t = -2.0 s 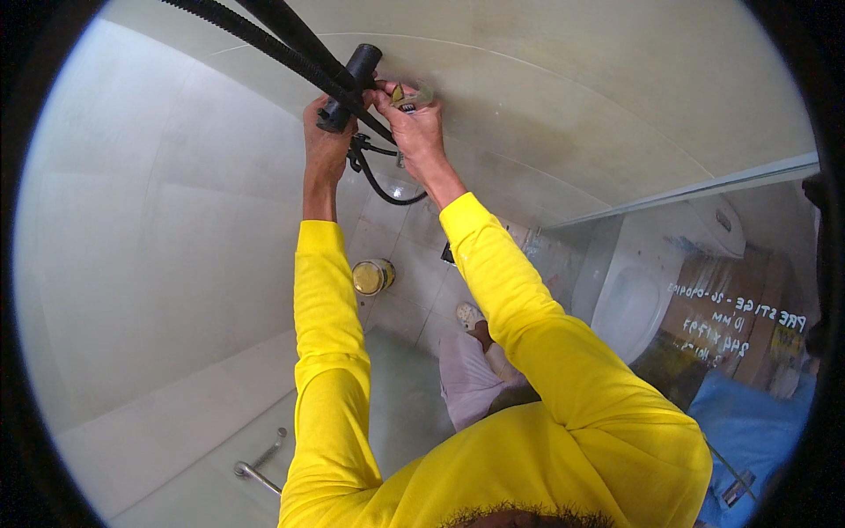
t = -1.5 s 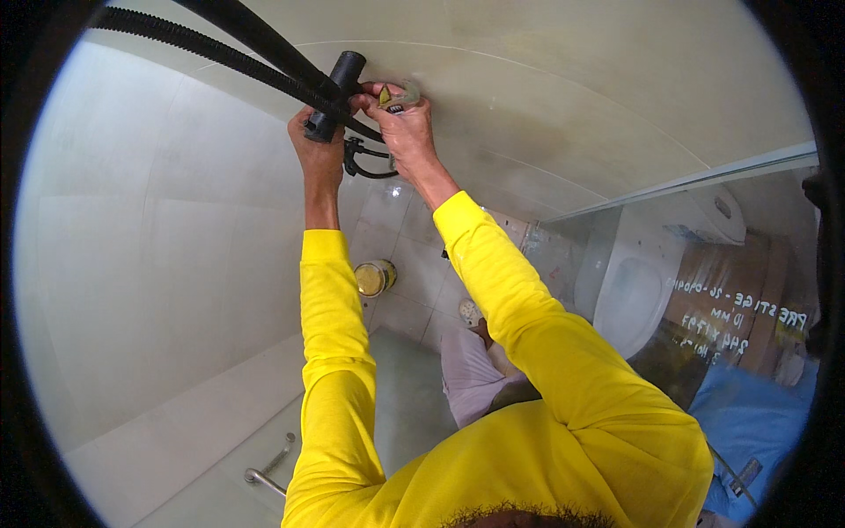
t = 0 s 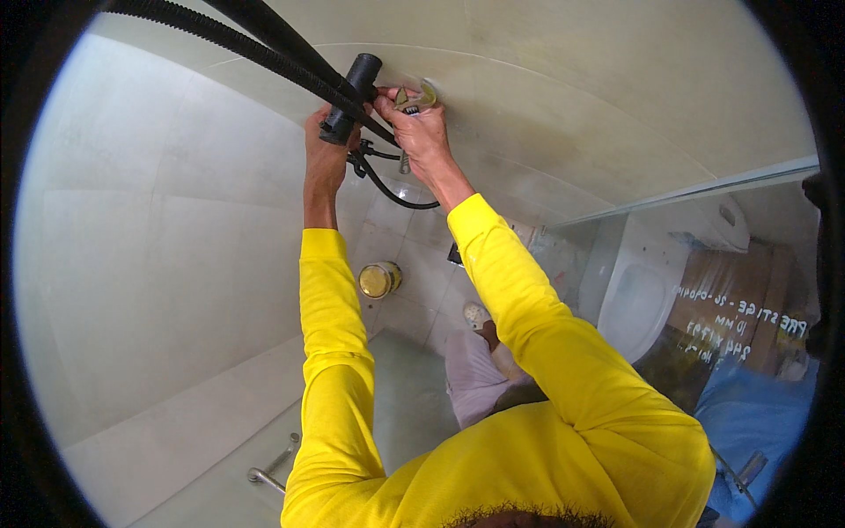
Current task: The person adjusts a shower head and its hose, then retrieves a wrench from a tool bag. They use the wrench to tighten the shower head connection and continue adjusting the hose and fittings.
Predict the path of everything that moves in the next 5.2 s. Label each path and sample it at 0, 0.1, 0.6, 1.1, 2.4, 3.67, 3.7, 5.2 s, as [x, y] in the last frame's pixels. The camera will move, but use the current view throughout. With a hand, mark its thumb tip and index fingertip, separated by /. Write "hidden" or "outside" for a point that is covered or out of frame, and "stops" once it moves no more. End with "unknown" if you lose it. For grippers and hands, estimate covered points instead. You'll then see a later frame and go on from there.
silver adjustable wrench: [409, 123] [410, 123] [411, 122] [411, 122] [412, 119] [409, 121] [409, 120] [478, 209]
black ribbed shower hose: [354, 111] [353, 111] [352, 112] [352, 110] [358, 110] [356, 113] [355, 113] [366, 93]
left hand: [370, 114]/[360, 111] [371, 111]/[360, 107] [371, 104]/[362, 104] [371, 109]/[366, 109] [382, 107]/[375, 103] [386, 95]/[374, 87] [388, 97]/[376, 90] [380, 89]/[371, 89]
right hand: [378, 99]/[379, 94] [378, 100]/[379, 94] [379, 100]/[383, 98] [379, 100]/[380, 99] [384, 100]/[384, 96] [382, 102]/[383, 95] [382, 104]/[383, 96] [464, 193]/[475, 184]

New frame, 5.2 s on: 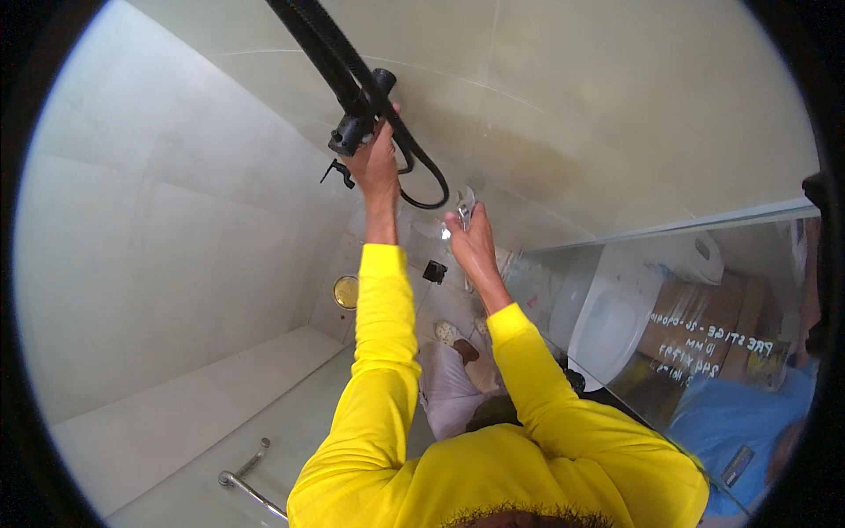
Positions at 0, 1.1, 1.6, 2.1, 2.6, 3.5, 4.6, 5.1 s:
silver adjustable wrench: [466, 230] [443, 156] [388, 145] [387, 143] [381, 143] [396, 139] [415, 121] [417, 131]
black ribbed shower hose: [384, 107] [384, 107] [328, 152] [323, 145] [321, 143] [340, 143] stops
left hand: [390, 105]/[381, 103] [332, 150]/[341, 148] [352, 129]/[349, 135] [357, 120]/[356, 114] [343, 116]/[350, 107] [347, 118]/[352, 115] [370, 135]/[365, 134] [380, 130]/[367, 126]
right hand: [454, 213]/[465, 205] [439, 155]/[446, 142] [378, 146]/[385, 131] [373, 139]/[382, 128] [365, 140]/[377, 135] [381, 139]/[387, 134] [395, 127]/[396, 120] [437, 152]/[447, 132]

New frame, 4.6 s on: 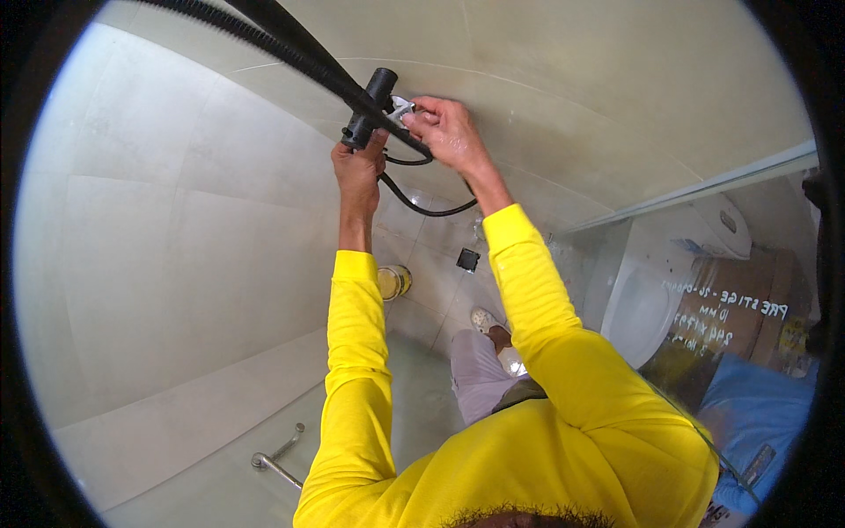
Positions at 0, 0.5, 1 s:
silver adjustable wrench: [424, 112] [426, 121] [439, 134]
right hand: [405, 119]/[406, 113] [447, 140]/[454, 119] [460, 144]/[457, 127]

